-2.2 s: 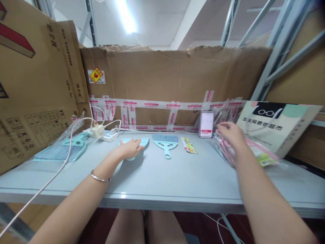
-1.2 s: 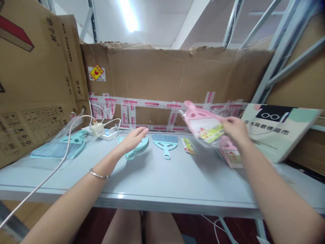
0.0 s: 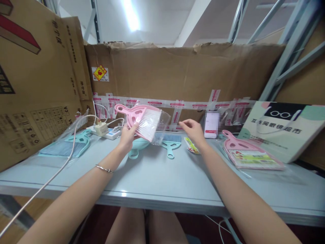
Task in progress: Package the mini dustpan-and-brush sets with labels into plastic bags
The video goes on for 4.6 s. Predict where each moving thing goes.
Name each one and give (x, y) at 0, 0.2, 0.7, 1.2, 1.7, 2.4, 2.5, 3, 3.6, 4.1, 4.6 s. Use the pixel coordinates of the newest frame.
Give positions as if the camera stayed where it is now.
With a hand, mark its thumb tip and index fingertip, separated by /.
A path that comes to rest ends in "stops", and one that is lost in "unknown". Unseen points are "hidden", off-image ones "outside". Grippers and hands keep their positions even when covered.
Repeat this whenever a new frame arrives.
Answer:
pink dustpan: (144, 120) (152, 120) (156, 132) (151, 130) (156, 129) (160, 127) (159, 129) (153, 129) (157, 126) (140, 124) (142, 140)
pink brush with white bristles: (143, 121) (151, 122) (156, 133) (150, 131) (154, 129) (160, 129) (159, 130) (154, 130) (160, 128) (175, 119) (164, 141)
clear plastic bag: (149, 123) (153, 125) (158, 131) (154, 130) (156, 127) (83, 99) (82, 105) (73, 126) stops
left hand: (140, 123)/(137, 123) (146, 124)/(143, 124) (145, 122)/(143, 123) (139, 121)/(137, 124) (141, 130)/(140, 131) (68, 110)/(75, 109) (68, 105)/(87, 107) (141, 123)/(145, 116) (158, 133)/(156, 123) (138, 122)/(132, 118) (134, 143)/(135, 146)
right hand: (178, 123)/(181, 126) (163, 128)/(165, 128) (165, 128)/(167, 126) (167, 129)/(164, 127) (166, 130)/(167, 125) (172, 125)/(172, 123) (170, 126)/(170, 124) (165, 127)/(167, 126) (158, 131)/(157, 127) (173, 126)/(170, 125) (171, 143)/(168, 146)

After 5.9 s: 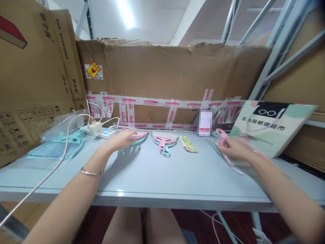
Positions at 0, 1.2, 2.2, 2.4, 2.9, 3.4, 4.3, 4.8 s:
pink dustpan: (235, 149) (145, 121) (144, 125) (147, 127) (146, 127) (143, 126) (156, 130) (155, 131)
pink brush with white bristles: (234, 149) (144, 120) (141, 124) (144, 127) (144, 127) (141, 126) (155, 131) (153, 132)
clear plastic bag: (241, 152) (150, 120) (147, 127) (149, 129) (149, 129) (147, 127) (85, 105) (76, 114)
yellow-green paper label: hidden (154, 122) (151, 129) (153, 132) (167, 135) (189, 146) stops
left hand: (136, 138)/(139, 136) (132, 117)/(142, 120) (127, 118)/(132, 119) (130, 118)/(135, 120) (136, 121)/(135, 121) (129, 118)/(132, 120) (57, 108)/(72, 104) unknown
right hand: (219, 148)/(227, 148) (133, 131)/(132, 133) (156, 127)/(157, 127) (158, 126)/(160, 128) (166, 126)/(168, 124) (174, 123)/(178, 126) (166, 129)/(167, 127) (165, 129)/(167, 127)

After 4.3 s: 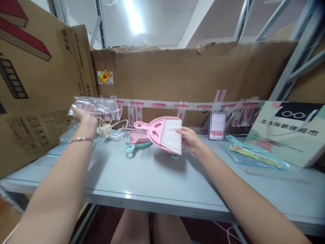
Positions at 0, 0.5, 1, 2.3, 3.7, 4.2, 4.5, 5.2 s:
pink dustpan: (164, 132) (163, 133) (161, 129) (139, 123) (143, 137) stops
pink brush with white bristles: (163, 133) (162, 134) (161, 129) (178, 123) (171, 141) stops
clear plastic bag: (97, 108) (90, 115) (78, 128) stops
teal dustpan: (251, 154) (251, 154) (251, 154) (251, 154) (245, 150) (228, 126) (163, 129) (155, 126)
teal brush with blue bristles: (252, 156) (252, 156) (252, 156) (252, 156) (245, 153) (228, 129) (163, 131) (155, 128)
clear plastic bag: (256, 161) (256, 161) (256, 161) (256, 161) (248, 156) (229, 134) (166, 137) (157, 131)
long yellow-green paper label: (254, 156) (254, 156) (254, 156) (254, 156) (245, 150) (230, 129) (167, 128) (157, 125)
right hand: (175, 131)/(176, 129) (173, 131)/(175, 129) (172, 130)/(174, 127) (180, 121)/(181, 121) (258, 153)/(264, 157) (251, 125)/(258, 126) (184, 113)/(188, 116) (172, 126)/(175, 128)

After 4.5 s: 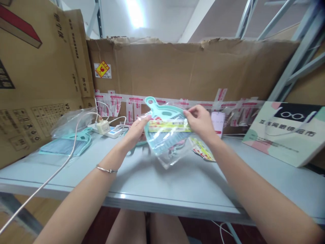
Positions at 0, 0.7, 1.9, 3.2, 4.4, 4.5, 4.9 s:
teal dustpan: (167, 126) (157, 123) (159, 121) (159, 138) (162, 122) (159, 126) (149, 132)
teal brush with blue bristles: (167, 129) (157, 125) (159, 122) (162, 140) (166, 122) (164, 125) (157, 133)
clear plastic bag: (169, 136) (159, 129) (161, 125) (156, 140) (89, 110) stops
long yellow-green paper label: (169, 125) (158, 123) (224, 158) stops
left hand: (150, 115)/(152, 119) (141, 112)/(141, 113) (143, 116)/(145, 116) (145, 121)/(143, 124) (125, 102)/(130, 106) (136, 105)/(149, 108) (136, 110)/(146, 111)
right hand: (185, 111)/(189, 114) (172, 124)/(175, 127) (169, 127)/(172, 129) (173, 133)/(177, 130) (177, 123)/(184, 123) (173, 126)/(179, 125) (178, 121)/(184, 118)

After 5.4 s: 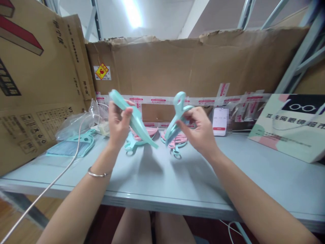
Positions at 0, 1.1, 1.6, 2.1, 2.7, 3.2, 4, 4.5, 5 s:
teal dustpan: (136, 122) (148, 129) (148, 129) (148, 129) (152, 128) (145, 104) (153, 129) (145, 123) (145, 133)
teal brush with blue bristles: (177, 121) (172, 136) (172, 136) (172, 136) (172, 136) (172, 136) (173, 130) (174, 128) (167, 136)
clear plastic bag: (96, 117) (97, 115) (67, 96) (65, 124) stops
left hand: (133, 108)/(130, 105) (99, 110)/(95, 104) (68, 98)/(62, 98) (81, 102)/(69, 105) (150, 134)/(146, 133) (119, 103)/(116, 101) (144, 121)/(145, 116) (135, 116)/(134, 113) (151, 126)/(155, 121)
right hand: (176, 120)/(178, 120) (176, 132)/(168, 130) (175, 133)/(169, 132) (176, 133)/(171, 132) (178, 138)/(172, 137) (188, 118)/(185, 114) (176, 121)/(173, 121) (183, 131)/(178, 130) (181, 119)/(178, 122)

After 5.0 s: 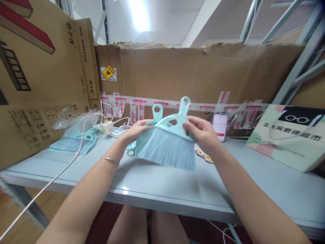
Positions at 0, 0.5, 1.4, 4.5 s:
teal dustpan: (148, 134) (160, 141) (161, 139) (160, 129)
teal brush with blue bristles: (170, 138) (161, 142) (161, 140) (158, 130)
long yellow-green paper label: (204, 153) (204, 153) (204, 153) (161, 134)
left hand: (155, 127)/(158, 123) (158, 125)/(163, 127) (162, 128)/(164, 125) (153, 119)/(151, 118)
right hand: (184, 123)/(181, 125) (166, 131)/(167, 130) (169, 128)/(175, 124) unknown

